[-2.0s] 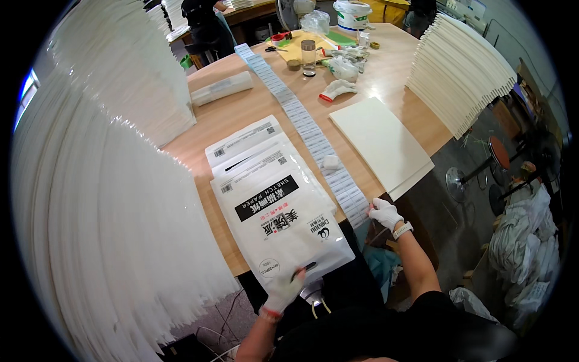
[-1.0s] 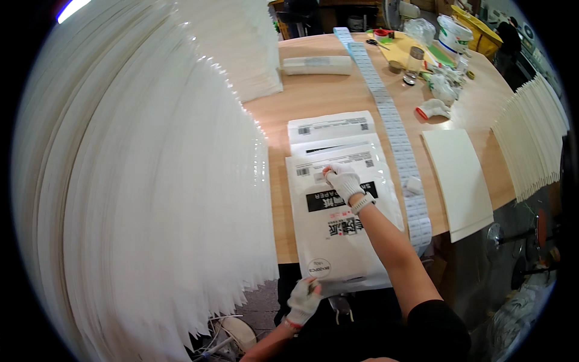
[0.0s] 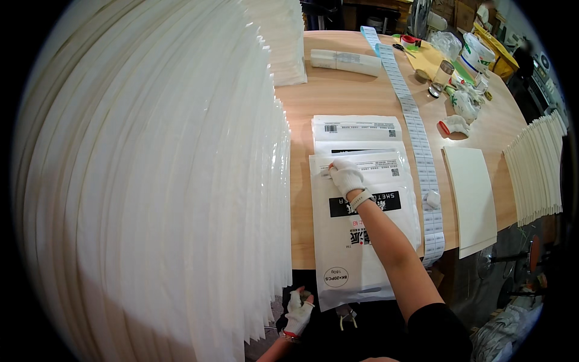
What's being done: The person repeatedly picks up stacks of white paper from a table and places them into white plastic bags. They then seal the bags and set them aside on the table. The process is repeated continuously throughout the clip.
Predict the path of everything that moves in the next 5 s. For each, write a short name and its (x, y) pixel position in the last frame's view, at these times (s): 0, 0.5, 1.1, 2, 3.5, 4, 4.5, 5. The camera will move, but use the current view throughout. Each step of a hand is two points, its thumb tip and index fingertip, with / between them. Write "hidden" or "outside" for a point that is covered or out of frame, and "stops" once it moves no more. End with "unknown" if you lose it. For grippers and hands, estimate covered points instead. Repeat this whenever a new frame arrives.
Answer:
white printed sketch paper bag: (357, 133) (357, 133) (357, 133) (357, 133) (362, 177) (364, 170) (387, 165) (411, 168)
stack of white paper: (471, 196) (471, 196) (471, 196) (473, 195) (441, 250) (398, 255) (392, 202) (414, 180)
left hand: (311, 295)/(305, 291) (324, 289)/(327, 280) unknown
right hand: (331, 168)/(332, 167) (395, 208)/(400, 198) unknown

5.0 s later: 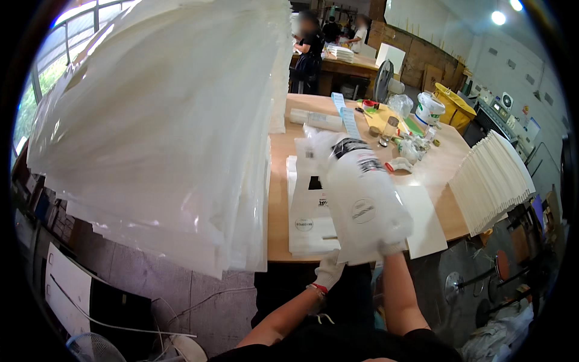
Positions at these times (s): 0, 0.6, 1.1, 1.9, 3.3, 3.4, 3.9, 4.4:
white printed sketch paper bag: (360, 192) (323, 221) (328, 233) (327, 235) (327, 235) (327, 235) (324, 240) (333, 184)
long strip of barcode labels: (349, 122) (349, 122) (349, 122) (383, 165) (368, 171) stops
small barcode sticker: hidden hidden hidden (393, 249) (301, 198) (303, 197) (302, 197) hidden
left hand: (345, 255)/(345, 255) (321, 277)/(320, 274) (295, 293)/(295, 291) (380, 246)/(377, 250) (279, 300)/(276, 297) (282, 300)/(280, 297) (291, 285)/(290, 290) (361, 281)/(346, 279)
right hand: (369, 228)/(375, 223) (327, 266)/(328, 260) (357, 294)/(365, 285) (397, 252)/(398, 255) (305, 197)/(305, 198) (303, 198)/(305, 198) (335, 210)/(338, 206) (355, 234)/(353, 225)

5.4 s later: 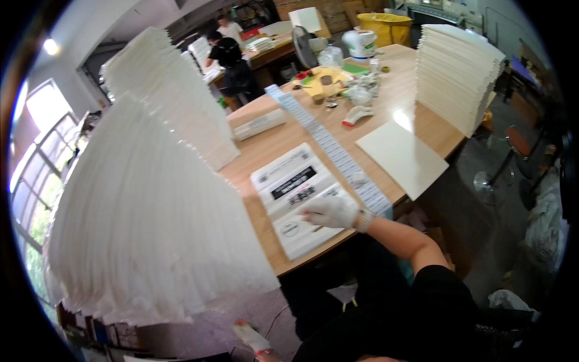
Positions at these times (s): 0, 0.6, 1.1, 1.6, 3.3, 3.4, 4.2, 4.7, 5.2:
white printed sketch paper bag: (300, 197) (300, 197) (300, 197) (305, 197) (337, 220) (341, 219) (328, 228) stops
stack of white paper: (403, 157) (405, 158) (406, 199) (388, 198) hidden hidden hidden hidden hidden
long strip of barcode labels: (329, 145) (329, 145) (329, 145) (329, 145) (329, 145) (329, 145) (329, 145) (333, 157) (330, 152)
left hand: (239, 321)/(242, 322) (382, 216)/(385, 218) (404, 249)/(395, 224) (324, 227)/(321, 231) (356, 273)/(355, 269) (355, 274)/(354, 269) (324, 301)/(321, 298) (379, 221)/(378, 223) (383, 216)/(384, 218)
right hand: (306, 218)/(305, 213) (417, 193)/(420, 192) (414, 225)/(408, 220) (397, 229)/(400, 220) (360, 261)/(356, 257) (359, 261)/(355, 257) (396, 224)/(401, 225) (396, 215)/(395, 204) (400, 219)/(399, 216)

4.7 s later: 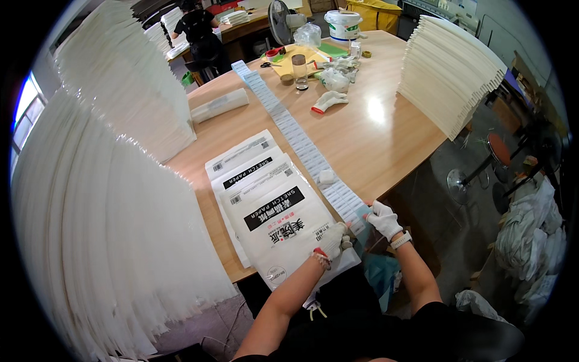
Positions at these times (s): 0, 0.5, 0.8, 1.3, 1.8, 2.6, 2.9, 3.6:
white printed sketch paper bag: (286, 226) (286, 226) (286, 226) (286, 226) (286, 226) (284, 230) (217, 197) hidden
small barcode sticker: hidden (362, 221) (306, 199) (244, 197) (245, 196) hidden hidden hidden
left hand: (348, 225)/(348, 226) (353, 218)/(354, 220) (326, 250)/(320, 241) (271, 306)/(268, 305) (275, 301)/(274, 299) (268, 272)/(268, 267) (230, 357)/(215, 350) unknown
right hand: (367, 218)/(367, 205) (372, 226)/(371, 223) (313, 196)/(310, 197) (248, 193)/(249, 194) (248, 193)/(249, 193) (325, 230)/(327, 219) (296, 211)/(287, 196) unknown

